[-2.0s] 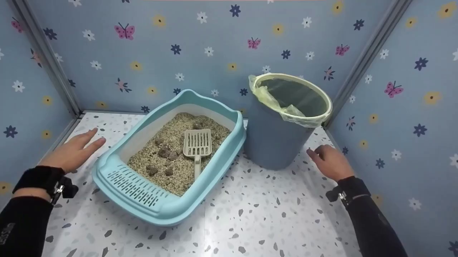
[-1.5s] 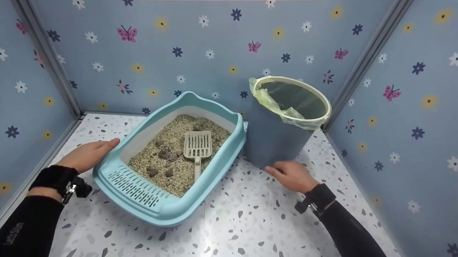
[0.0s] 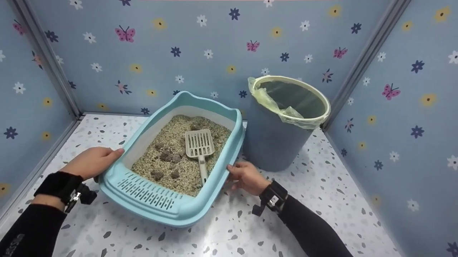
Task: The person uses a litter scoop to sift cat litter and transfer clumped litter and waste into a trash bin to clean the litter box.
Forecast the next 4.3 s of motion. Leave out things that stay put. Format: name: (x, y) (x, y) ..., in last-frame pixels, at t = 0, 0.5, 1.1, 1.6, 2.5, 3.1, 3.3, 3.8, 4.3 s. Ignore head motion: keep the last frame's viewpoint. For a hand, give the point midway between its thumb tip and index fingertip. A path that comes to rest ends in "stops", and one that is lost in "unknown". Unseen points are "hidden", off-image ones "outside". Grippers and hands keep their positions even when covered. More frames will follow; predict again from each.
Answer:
light blue litter box: (175, 158) (183, 158) (190, 158) (202, 160) stops
beige slotted litter scoop: (200, 146) (200, 146) (200, 146) (200, 146) (200, 146) (200, 146) (200, 146) (209, 144) (208, 143)
left hand: (116, 154) (126, 151) (137, 157) (149, 166) (156, 153) stops
right hand: (221, 166) (226, 164) (233, 166) (242, 159) (250, 162) (236, 142) (222, 145) (215, 153) (219, 159)

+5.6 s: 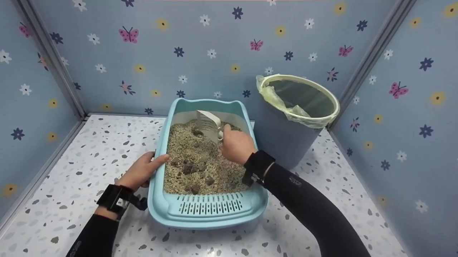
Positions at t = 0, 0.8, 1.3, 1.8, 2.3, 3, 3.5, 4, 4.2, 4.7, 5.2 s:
beige slotted litter scoop: (210, 127) (208, 119) (197, 127) (201, 142) (204, 142) (228, 148) (221, 148) (212, 146) (208, 147) (205, 147) (201, 147)
brown litter clump: (197, 132) (197, 132) (197, 137) (197, 143) (197, 148) (198, 148) (198, 148) (192, 144) (190, 143) (192, 144) (195, 147)
right hand: (221, 135) (216, 125) (207, 132) (212, 147) (220, 147) (236, 134) (227, 134) (218, 139) (212, 142) (208, 149) (203, 150)

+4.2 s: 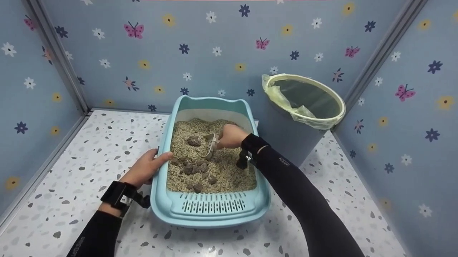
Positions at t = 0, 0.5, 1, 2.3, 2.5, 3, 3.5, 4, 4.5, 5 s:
beige slotted litter scoop: (211, 146) (208, 145) (204, 145) (201, 145) (201, 145) (197, 142) (191, 133) (194, 128) (206, 123) (211, 126)
brown litter clump: (194, 141) (195, 142) (198, 145) (196, 145) (196, 145) (195, 142) (199, 132) (202, 129) (215, 126) (219, 127)
right hand: (216, 141) (211, 147) (206, 148) (203, 148) (203, 148) (202, 146) (202, 141) (205, 138) (215, 134) (220, 138)

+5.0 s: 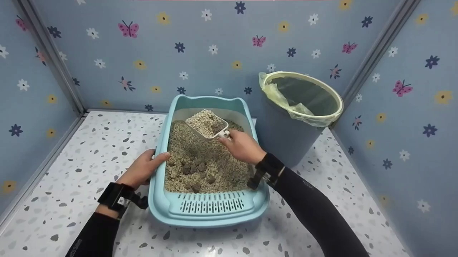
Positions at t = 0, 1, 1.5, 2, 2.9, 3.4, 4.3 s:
beige slotted litter scoop: (208, 125) (215, 136) (215, 137) (215, 140) (221, 139) stops
brown litter clump: (217, 126) (225, 136) (225, 135) (226, 139) (232, 138) stops
right hand: (217, 137) (234, 148) (236, 149) (236, 151) (241, 151) stops

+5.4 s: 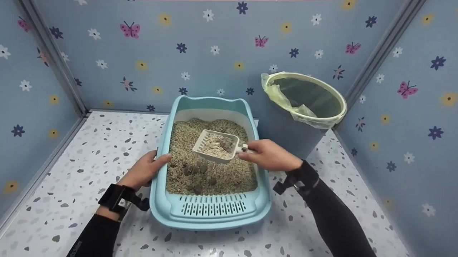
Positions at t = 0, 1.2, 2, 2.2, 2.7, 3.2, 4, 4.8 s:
beige slotted litter scoop: (218, 146) (210, 148) (223, 150) (243, 153) (225, 151) (217, 150) (236, 157) (217, 153)
brown litter clump: (226, 144) (220, 145) (232, 147) (251, 150) (231, 148) (221, 148) (239, 155) (221, 151)
right hand: (240, 155) (234, 155) (244, 157) (261, 158) (244, 156) (239, 156) (255, 160) (241, 158)

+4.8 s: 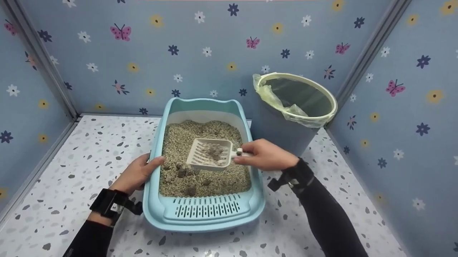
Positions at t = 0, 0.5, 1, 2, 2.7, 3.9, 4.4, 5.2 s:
beige slotted litter scoop: (211, 154) (221, 152) (232, 152) (213, 154) (230, 127) (290, 87) (289, 92) (285, 76)
brown litter clump: (215, 152) (223, 151) (232, 150) (218, 156) (235, 129) (290, 93) hidden hidden
right hand: (235, 159) (240, 159) (250, 159) (232, 160) (254, 136) (300, 101) (305, 101) (298, 89)

